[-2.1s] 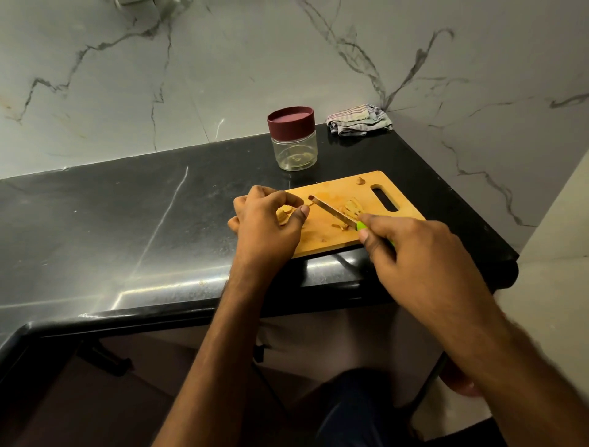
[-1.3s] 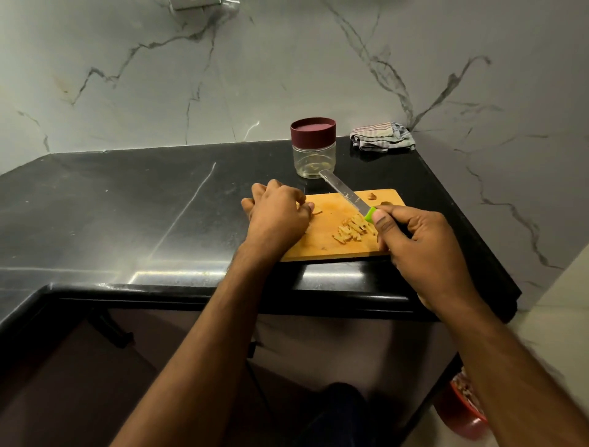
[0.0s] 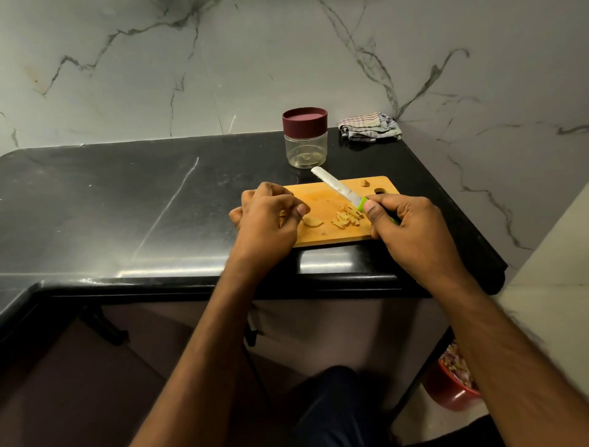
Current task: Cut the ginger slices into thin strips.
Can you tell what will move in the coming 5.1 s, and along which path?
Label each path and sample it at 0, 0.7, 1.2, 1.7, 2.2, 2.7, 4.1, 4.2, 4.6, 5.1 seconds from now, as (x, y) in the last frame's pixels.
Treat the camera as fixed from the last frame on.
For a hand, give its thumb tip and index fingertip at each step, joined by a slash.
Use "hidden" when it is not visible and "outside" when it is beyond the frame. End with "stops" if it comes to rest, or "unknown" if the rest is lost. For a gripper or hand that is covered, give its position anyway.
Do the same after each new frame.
green-handled knife: (355, 199) (352, 223) (356, 249) (352, 253) (352, 248) (355, 252) (343, 247) (349, 252) (349, 253) (358, 258)
ginger slice: (312, 221) (312, 221) (320, 229) (322, 230) (315, 228) (319, 228) stops
left hand: (304, 207)/(308, 208) (305, 215)/(312, 210) (319, 223)/(313, 221) (321, 222)/(319, 215) (317, 208)/(306, 213) (318, 221)/(319, 217) (322, 225)/(319, 222) (322, 226)/(320, 223) (320, 225)/(335, 220) (322, 226)/(322, 209)
right hand: (369, 199)/(364, 203) (362, 228)/(363, 215) (364, 259)/(360, 232) (357, 262)/(354, 238) (356, 258)/(356, 226) (360, 262)/(356, 232) (346, 249)/(343, 228) (352, 254)/(348, 230) (351, 259)/(350, 227) (362, 263)/(358, 230)

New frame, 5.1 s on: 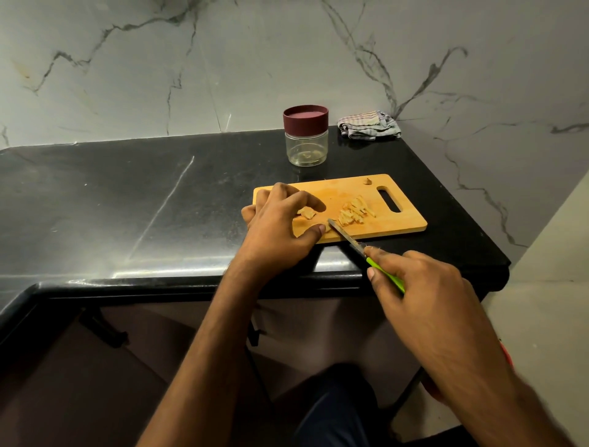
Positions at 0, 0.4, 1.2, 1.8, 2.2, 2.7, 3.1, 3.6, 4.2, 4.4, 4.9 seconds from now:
green-handled knife: (365, 255) (371, 254) (360, 253) (360, 252) (359, 253) (359, 251) (352, 246) (362, 256) (364, 250) (361, 249) (353, 247)
left hand: (326, 224)/(327, 207) (329, 222)/(333, 203) (327, 222)/(322, 225) (325, 222)/(320, 214) (325, 221)/(337, 210) (324, 223)/(321, 224) (324, 224)/(321, 228) (324, 224)/(323, 214) (322, 222)/(320, 206) (323, 222)/(322, 220) (326, 222)/(321, 226)
right hand: (370, 260)/(364, 228) (374, 258)/(369, 226) (363, 259)/(357, 236) (363, 255)/(359, 228) (360, 256)/(358, 226) (363, 256)/(357, 239) (355, 248)/(350, 228) (365, 262)/(361, 235) (366, 257)/(362, 234) (363, 255)/(359, 231) (356, 247)/(350, 225)

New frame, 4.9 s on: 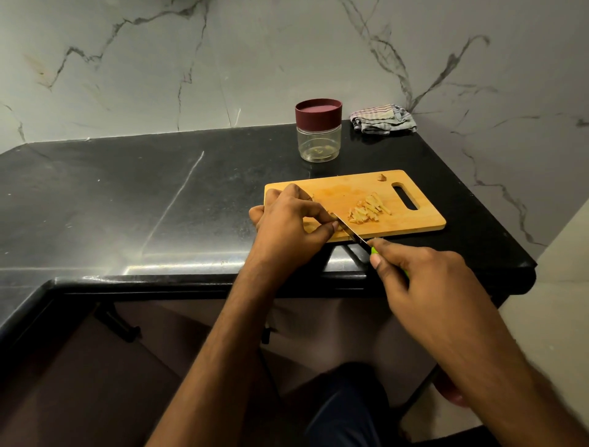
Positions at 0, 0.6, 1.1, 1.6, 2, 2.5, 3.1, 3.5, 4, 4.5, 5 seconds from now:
green-handled knife: (370, 247) (375, 250) (365, 247) (377, 256) (383, 249) (379, 257) (374, 257) (366, 253) (369, 254) (368, 250) (360, 245)
left hand: (340, 220)/(335, 225) (339, 221)/(332, 223) (339, 221)/(334, 224) (339, 220)/(353, 215) (336, 219)/(331, 213) (335, 220)/(332, 222) (335, 221)/(331, 220) (336, 222)/(331, 221) (335, 220)/(350, 209) (334, 220)/(331, 221) (336, 220)/(331, 224)
right hand: (374, 247)/(366, 225) (377, 258)/(371, 232) (367, 251)/(361, 226) (377, 263)/(374, 228) (386, 255)/(381, 227) (380, 261)/(373, 235) (375, 268)/(370, 244) (368, 256)/(363, 231) (368, 259)/(370, 222) (368, 258)/(364, 238) (361, 249)/(356, 229)

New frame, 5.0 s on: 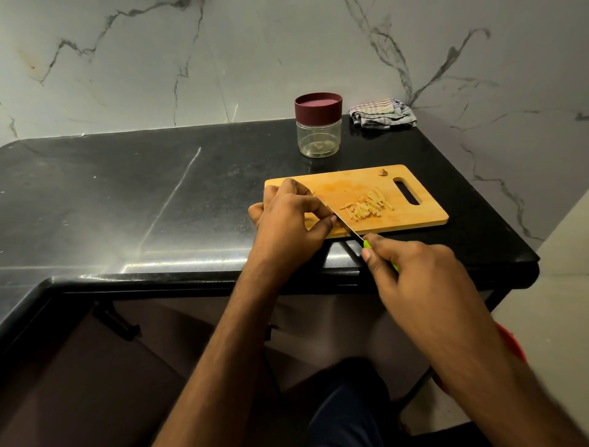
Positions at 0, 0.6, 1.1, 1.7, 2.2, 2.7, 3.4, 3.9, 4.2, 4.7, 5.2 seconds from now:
green-handled knife: (364, 241) (378, 250) (370, 243) (380, 248) (378, 243) (380, 248) (361, 240) (383, 251) (383, 250) (375, 248) (359, 248)
left hand: (338, 216)/(333, 219) (336, 217)/(349, 214) (335, 216)/(353, 211) (334, 216)/(345, 194) (333, 217)/(355, 200) (334, 215)/(332, 212) (336, 216)/(330, 217) (334, 218)/(347, 212) (333, 216)/(351, 199) (335, 214)/(329, 216) (333, 216)/(329, 220)
right hand: (365, 244)/(359, 224) (380, 258)/(378, 222) (371, 252)/(371, 219) (381, 256)/(381, 221) (378, 253)/(380, 216) (382, 256)/(377, 230) (364, 242)/(359, 241) (384, 263)/(382, 225) (384, 259)/(383, 225) (377, 259)/(367, 231) (359, 260)/(354, 227)

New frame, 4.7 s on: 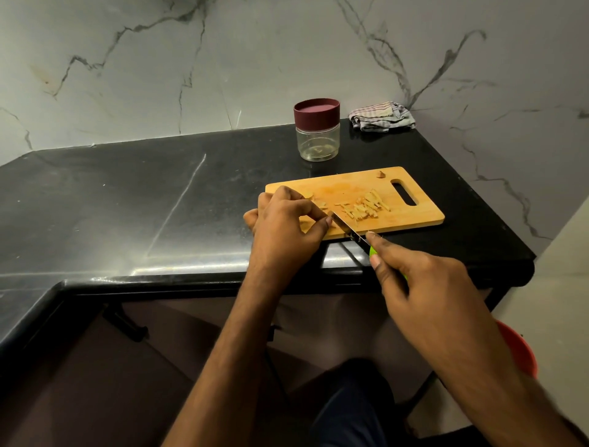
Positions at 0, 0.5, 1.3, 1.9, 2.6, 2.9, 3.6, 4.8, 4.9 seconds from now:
green-handled knife: (369, 248) (355, 248) (365, 249) (362, 252) (349, 244) (353, 252) (364, 249) (355, 231) (353, 227)
left hand: (332, 215)/(326, 217) (330, 218)/(327, 221) (327, 218)/(347, 204) (328, 216)/(324, 215) (330, 218)/(325, 219) (330, 219)/(325, 218) (326, 217)/(332, 192) (327, 214)/(323, 204) (328, 214)/(321, 202)
right hand: (370, 258)/(361, 232) (354, 259)/(349, 227) (369, 266)/(361, 233) (363, 263)/(356, 239) (347, 252)/(340, 227) (354, 256)/(347, 222) (367, 258)/(361, 222) (356, 235)/(351, 206) (357, 233)/(351, 206)

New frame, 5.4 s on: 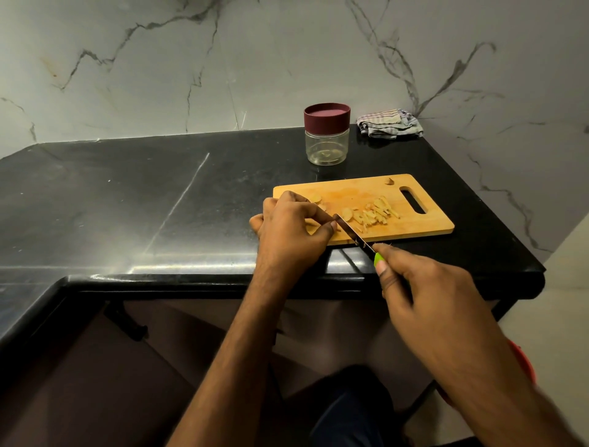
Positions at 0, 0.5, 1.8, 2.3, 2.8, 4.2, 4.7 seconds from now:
green-handled knife: (374, 254) (363, 251) (371, 256) (372, 255) (363, 258) (388, 252) (390, 254)
left hand: (336, 220)/(332, 220) (338, 220)/(332, 219) (328, 216)/(327, 213) (336, 219)/(331, 217) (338, 218)/(331, 217) (325, 218)/(348, 198) (323, 212)/(342, 200)
right hand: (376, 262)/(370, 235) (365, 251)/(358, 234) (374, 264)/(366, 249) (372, 262)/(367, 239) (364, 256)/(356, 234) (392, 260)/(383, 230) (397, 253)/(387, 230)

